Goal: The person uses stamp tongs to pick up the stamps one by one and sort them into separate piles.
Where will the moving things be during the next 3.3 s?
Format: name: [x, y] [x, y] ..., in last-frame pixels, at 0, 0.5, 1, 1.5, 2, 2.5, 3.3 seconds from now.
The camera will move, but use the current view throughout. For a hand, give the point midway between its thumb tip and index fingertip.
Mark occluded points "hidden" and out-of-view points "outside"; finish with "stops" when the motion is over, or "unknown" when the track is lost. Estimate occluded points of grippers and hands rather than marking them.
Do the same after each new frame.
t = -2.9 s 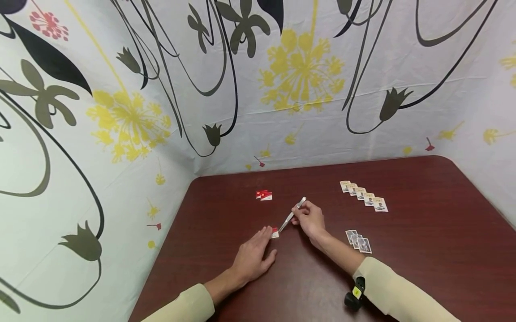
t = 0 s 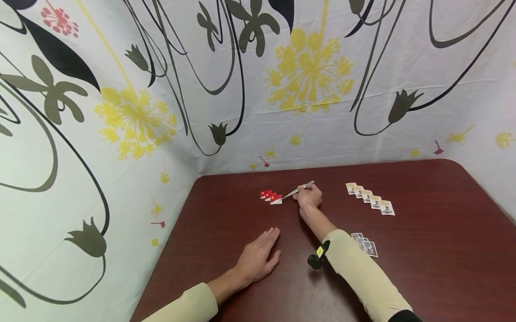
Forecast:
metal stamp tongs: [298, 190] [297, 190] [297, 189] [297, 188] [310, 189] [330, 207] [319, 218]
right hand: [304, 186] [305, 187] [304, 186] [304, 184] [318, 185] [333, 205] [327, 223]

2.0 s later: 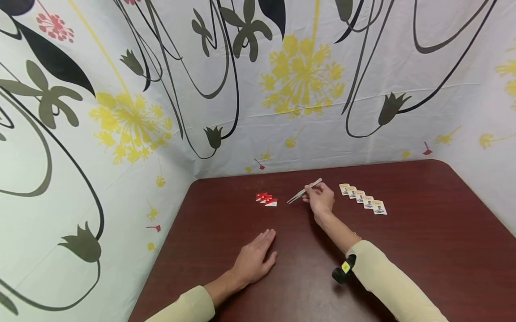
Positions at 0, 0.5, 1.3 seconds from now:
metal stamp tongs: [304, 191] [324, 207] [314, 218]
right hand: [312, 186] [327, 206] [322, 223]

